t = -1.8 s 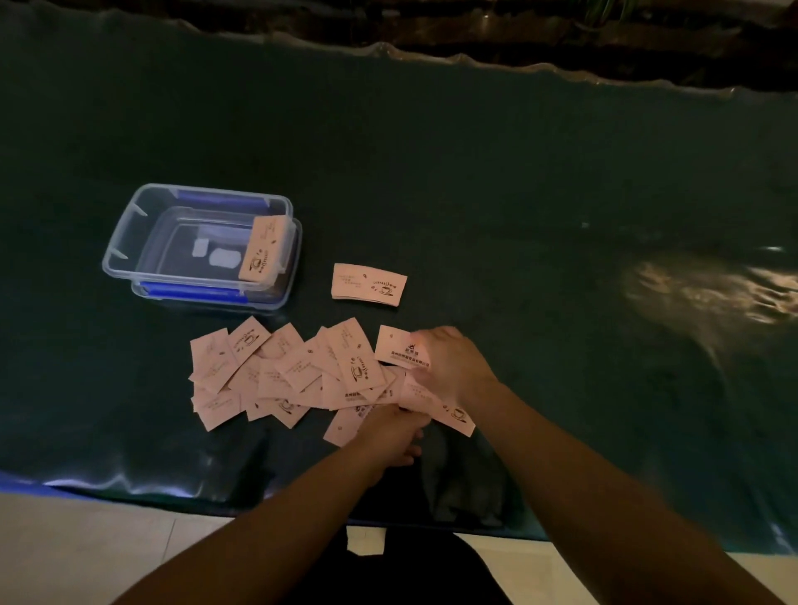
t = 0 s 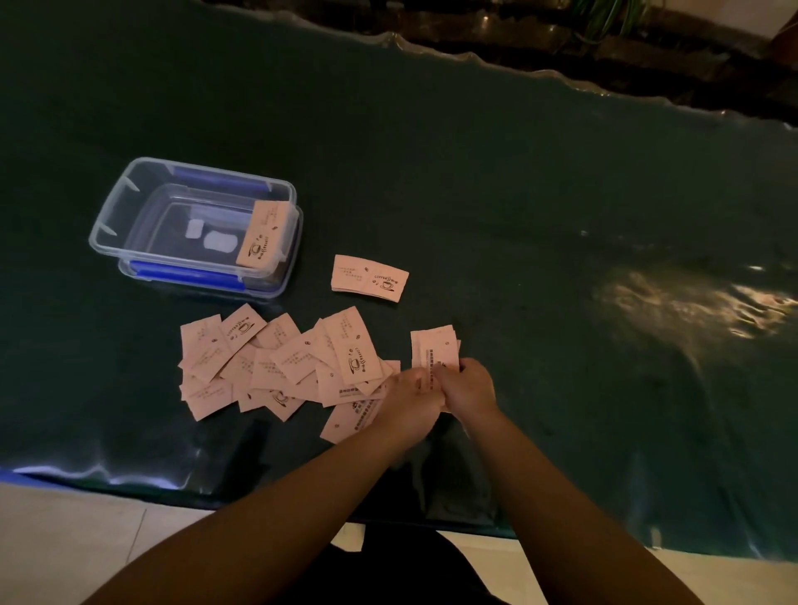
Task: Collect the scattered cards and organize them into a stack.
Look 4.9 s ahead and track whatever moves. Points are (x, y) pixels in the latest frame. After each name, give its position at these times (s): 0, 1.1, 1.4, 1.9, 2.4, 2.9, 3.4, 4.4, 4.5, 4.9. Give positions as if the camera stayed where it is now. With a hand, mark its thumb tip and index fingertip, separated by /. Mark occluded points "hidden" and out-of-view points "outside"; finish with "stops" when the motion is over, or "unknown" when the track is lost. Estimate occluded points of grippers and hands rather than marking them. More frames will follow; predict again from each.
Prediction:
bunch of pink cards: (435, 353) (366, 344) (364, 351) (393, 360) (391, 376) (386, 387) (360, 396) (342, 348) (329, 349) (315, 358)
right hand: (439, 368)/(446, 365) (369, 338)/(369, 332) (372, 360)/(377, 331) (392, 366)/(400, 336) (406, 385)/(401, 347) (388, 391)/(389, 356) (369, 411)/(354, 372) (358, 355)/(338, 331) (347, 351)/(321, 336) (336, 351)/(303, 338)

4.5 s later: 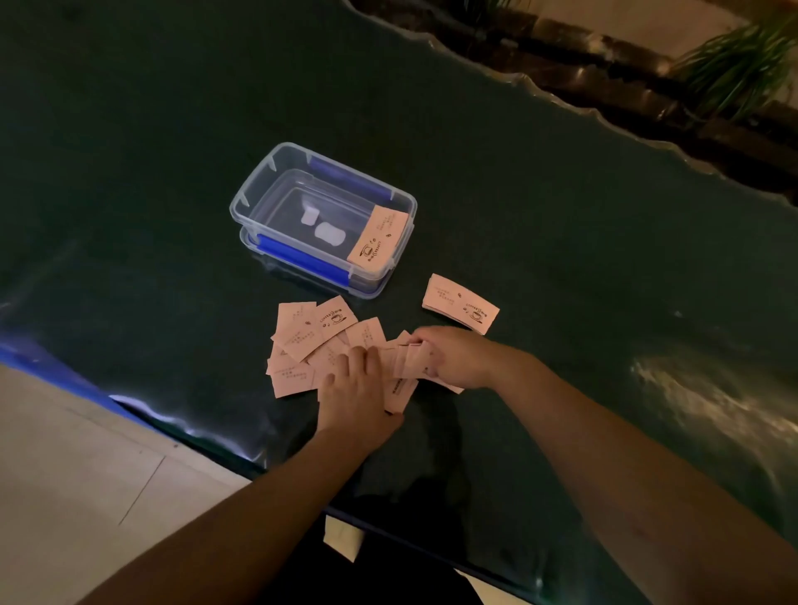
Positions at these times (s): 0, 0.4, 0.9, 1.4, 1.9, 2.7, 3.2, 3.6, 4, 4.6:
bunch of pink cards: (414, 364) (396, 368) (395, 379) (418, 388) (388, 373) (374, 379) (370, 386) (374, 392) (388, 395) (357, 391)
left hand: (406, 418)/(372, 352) (384, 402)/(365, 345) (378, 397)/(352, 355) (365, 391)/(339, 350) (373, 387)/(350, 364) (351, 405)/(337, 389) (361, 391)/(335, 367) (370, 395)/(353, 376) (383, 420)/(373, 387) (329, 429)/(334, 422)
right hand: (432, 371)/(408, 349) (419, 368)/(388, 345) (422, 386)/(390, 358) (425, 398)/(419, 364) (381, 368)/(389, 339) (361, 367)/(376, 346) (355, 381)/(369, 360) (361, 382)/(374, 362) (371, 382)/(385, 365) (327, 395)/(325, 367)

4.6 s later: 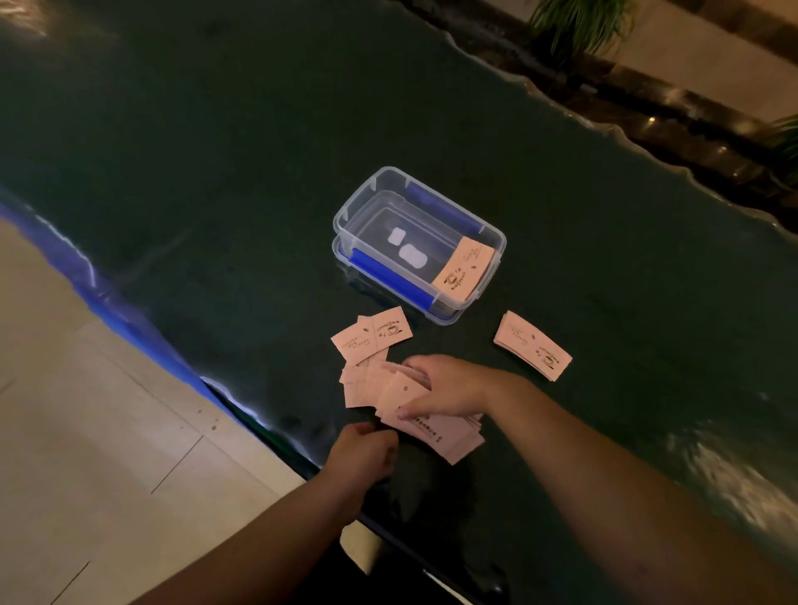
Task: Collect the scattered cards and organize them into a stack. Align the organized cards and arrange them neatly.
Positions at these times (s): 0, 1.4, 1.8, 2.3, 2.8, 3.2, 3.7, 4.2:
bunch of pink cards: (426, 415) (457, 418) (455, 410) (423, 380) (396, 366) (401, 361) (404, 375) (454, 389)
left hand: (393, 448)/(397, 442) (354, 381)/(356, 328) (347, 350)/(385, 320) (381, 365)/(361, 329) (370, 312)/(384, 340) (392, 318)/(380, 322) (401, 340)/(390, 339) (469, 374)/(455, 355)
right hand: (399, 415)/(397, 386) (450, 391)/(464, 383) (451, 381)/(459, 376) (425, 355)/(423, 354) (402, 342)/(414, 343) (393, 330)/(407, 328) (407, 345)/(410, 331) (474, 359)/(463, 341)

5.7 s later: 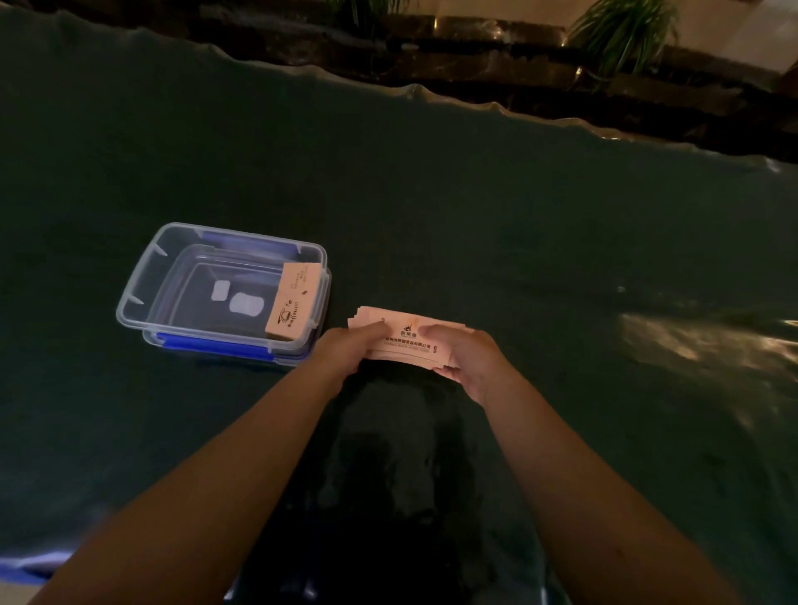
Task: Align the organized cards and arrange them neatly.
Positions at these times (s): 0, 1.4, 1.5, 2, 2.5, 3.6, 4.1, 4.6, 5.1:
bunch of pink cards: (407, 338) (404, 353) (406, 353) (416, 369) (394, 379) (395, 374) (402, 369) (410, 387) (409, 395)
left hand: (390, 328)/(375, 339) (410, 348)/(393, 322) (424, 373)/(408, 338) (415, 426)/(408, 346) (408, 427)/(391, 340) (410, 416)/(394, 352) (403, 388)/(404, 352) (397, 431)/(390, 347) (393, 431)/(387, 332)
right hand: (415, 335)/(429, 333) (414, 389)/(413, 353) (411, 399)/(411, 360) (406, 424)/(424, 356) (391, 424)/(412, 340) (400, 395)/(441, 338) (403, 424)/(450, 358) (424, 434)/(454, 351) (418, 436)/(453, 356)

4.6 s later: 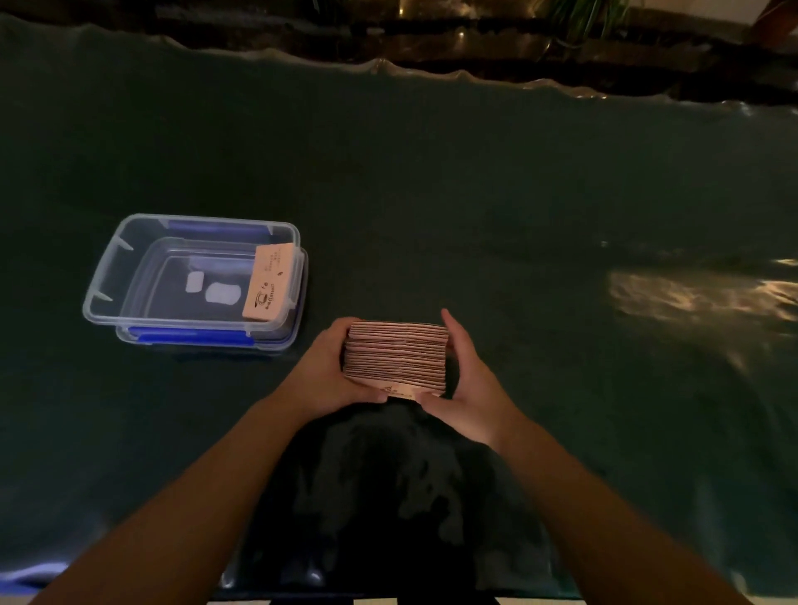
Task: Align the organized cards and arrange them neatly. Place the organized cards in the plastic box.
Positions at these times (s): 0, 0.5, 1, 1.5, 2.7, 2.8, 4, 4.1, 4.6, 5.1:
bunch of pink cards: (397, 358) (397, 367) (397, 369) (400, 371) (402, 366) (401, 366) (315, 303) (265, 278) (146, 224) (190, 259)
left hand: (386, 402)/(372, 320) (384, 406)/(368, 305) (381, 404)/(374, 326) (377, 409)/(371, 343) (377, 400)/(366, 325) (376, 400)/(366, 328) (278, 324)/(294, 277) (229, 286)/(256, 256) (118, 199)/(153, 203) (183, 236)/(187, 240)
right hand: (415, 403)/(438, 317) (410, 407)/(438, 323) (418, 374)/(440, 326) (419, 414)/(433, 348) (418, 397)/(449, 328) (416, 397)/(446, 332) (321, 376)/(342, 315) (268, 353)/(300, 296) (131, 218)/(181, 205) (186, 244)/(194, 243)

